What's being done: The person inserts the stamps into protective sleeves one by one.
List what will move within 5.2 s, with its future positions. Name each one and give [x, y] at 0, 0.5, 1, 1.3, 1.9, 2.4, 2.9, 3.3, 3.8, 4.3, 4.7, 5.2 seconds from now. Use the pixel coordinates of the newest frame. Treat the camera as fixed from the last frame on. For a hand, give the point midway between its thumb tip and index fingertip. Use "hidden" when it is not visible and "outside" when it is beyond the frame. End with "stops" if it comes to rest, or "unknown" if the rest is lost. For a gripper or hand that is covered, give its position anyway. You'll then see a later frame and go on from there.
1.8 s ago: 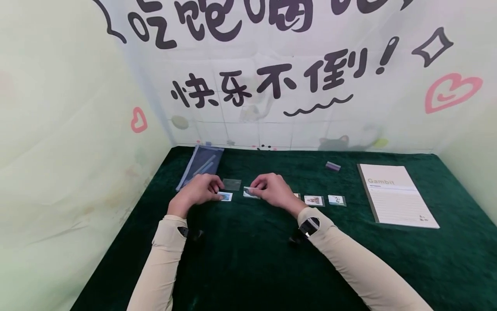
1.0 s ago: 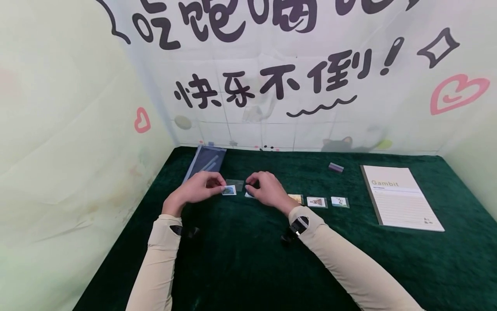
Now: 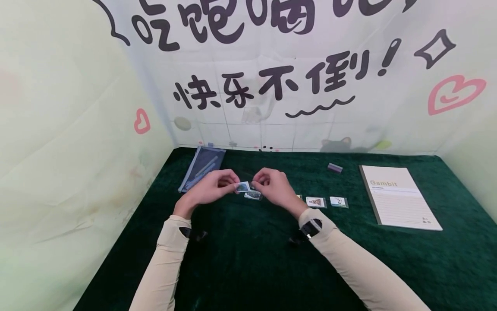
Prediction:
blue picture postage stamp: [242, 187] [276, 199] [293, 212] [291, 212] [290, 207] [290, 208] [291, 209] [291, 208] [292, 213] [293, 213] [294, 213] [293, 209]
clear plastic stamp sleeve: [250, 186] [288, 197] [307, 215] stops
left hand: [240, 186] [272, 201] [289, 214] [289, 213] [288, 210] [288, 211] [287, 211] [287, 210] [288, 215] [289, 215] stops
right hand: [254, 183] [296, 199] [313, 214] [314, 215] [316, 215] [318, 213] [318, 213] [318, 213] [316, 214] stops

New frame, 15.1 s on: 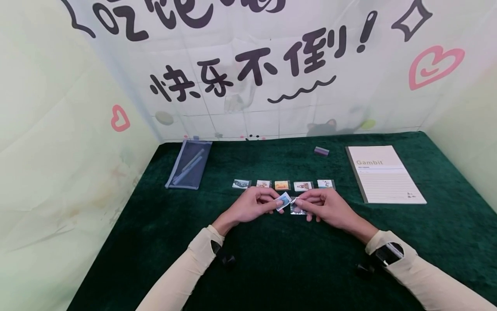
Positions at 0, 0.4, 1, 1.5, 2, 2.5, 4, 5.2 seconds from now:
left hand: [284, 204] [283, 203] [284, 204] [285, 206] [285, 210] [283, 202] [285, 210] [286, 214]

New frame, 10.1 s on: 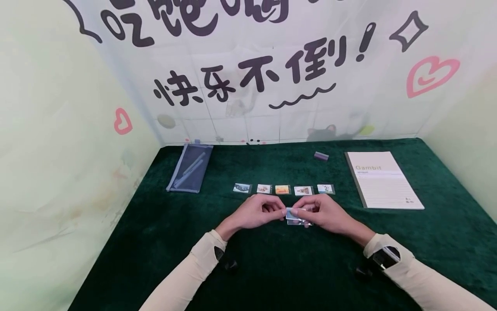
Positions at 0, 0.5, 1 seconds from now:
blue picture postage stamp: [294, 213] [255, 190] hidden
clear plastic stamp sleeve: [297, 217] [257, 193] hidden
left hand: [286, 214] [251, 194] unknown
right hand: [294, 211] [261, 189] unknown

